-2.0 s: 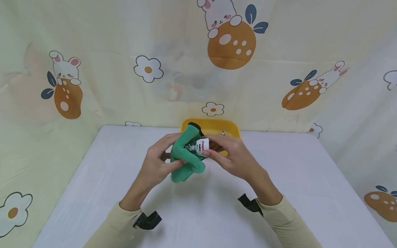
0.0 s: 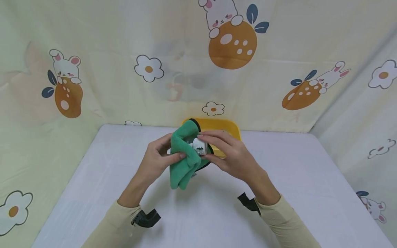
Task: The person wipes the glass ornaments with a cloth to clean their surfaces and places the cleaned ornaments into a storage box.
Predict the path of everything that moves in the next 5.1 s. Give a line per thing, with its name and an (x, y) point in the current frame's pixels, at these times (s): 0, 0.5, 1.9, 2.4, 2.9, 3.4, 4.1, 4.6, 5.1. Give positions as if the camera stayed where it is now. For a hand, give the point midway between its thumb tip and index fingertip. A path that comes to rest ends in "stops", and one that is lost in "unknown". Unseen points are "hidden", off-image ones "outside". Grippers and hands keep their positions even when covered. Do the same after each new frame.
left hand: (192, 144) (194, 147) (194, 146) (193, 143) (193, 142) (194, 146) (199, 151) (197, 149) (195, 146)
right hand: (207, 149) (209, 147) (210, 146) (209, 147) (209, 149) (209, 147) (211, 148) (210, 149) (212, 141)

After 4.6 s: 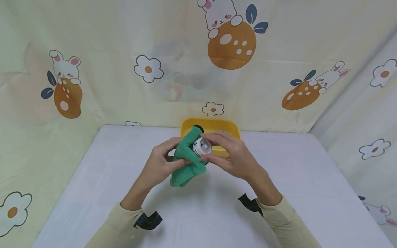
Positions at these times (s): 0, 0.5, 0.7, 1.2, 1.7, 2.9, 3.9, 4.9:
green cloth with black trim: (188, 158) (188, 158) (188, 158) (186, 158) (184, 151) (183, 149) (184, 146) (183, 152)
glass bulb ornament with white base: (200, 147) (198, 143) (197, 142) (198, 143) (200, 142) (198, 140) (197, 138) (198, 143)
left hand: (196, 150) (195, 147) (194, 146) (192, 146) (189, 142) (190, 140) (189, 138) (191, 142)
right hand: (209, 149) (212, 141) (209, 145) (208, 146) (210, 144) (206, 144) (207, 140) (206, 146)

